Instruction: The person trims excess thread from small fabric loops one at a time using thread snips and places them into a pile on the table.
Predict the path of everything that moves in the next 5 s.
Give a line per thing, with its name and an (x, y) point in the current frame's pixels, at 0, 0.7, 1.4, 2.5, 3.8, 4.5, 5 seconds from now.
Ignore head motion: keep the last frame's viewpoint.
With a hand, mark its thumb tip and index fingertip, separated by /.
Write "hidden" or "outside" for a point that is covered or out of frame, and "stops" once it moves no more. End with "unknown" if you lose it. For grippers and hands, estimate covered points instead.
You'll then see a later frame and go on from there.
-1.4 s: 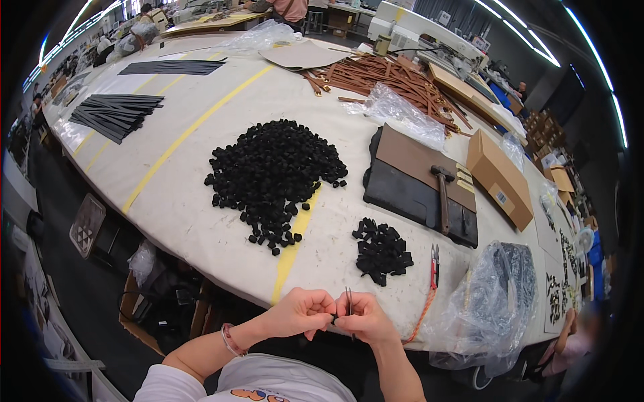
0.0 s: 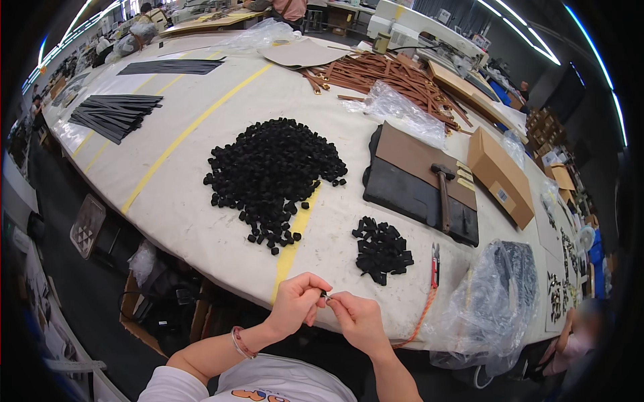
small metal thread snips: (330, 299) (336, 302) (411, 272) (348, 307) (352, 295) (328, 296) (324, 307)
small black fabric loop: hidden hidden hidden (339, 303) (346, 302) (321, 293) (319, 303)
left hand: (321, 298)/(330, 295) (320, 291)/(329, 303) (291, 259)/(302, 265) (335, 303)/(334, 304) (331, 303)/(329, 304) (315, 293)/(325, 292) (318, 302)/(327, 304)
right hand: (333, 304)/(332, 302) (331, 305)/(335, 297) (410, 276)/(411, 272) (343, 305)/(344, 302) (339, 301)/(345, 301) (335, 303)/(328, 304) (332, 314)/(329, 313)

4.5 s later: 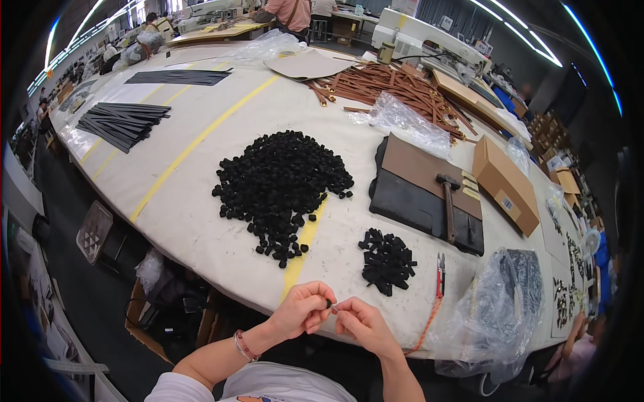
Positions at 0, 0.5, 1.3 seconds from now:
small black fabric loop: (328, 304) (326, 313) (324, 291)
left hand: (323, 303)/(332, 303) (325, 313)/(334, 314) (315, 287)/(323, 300)
right hand: (342, 314)/(335, 314) (339, 324)/(336, 323) (348, 310)/(353, 305)

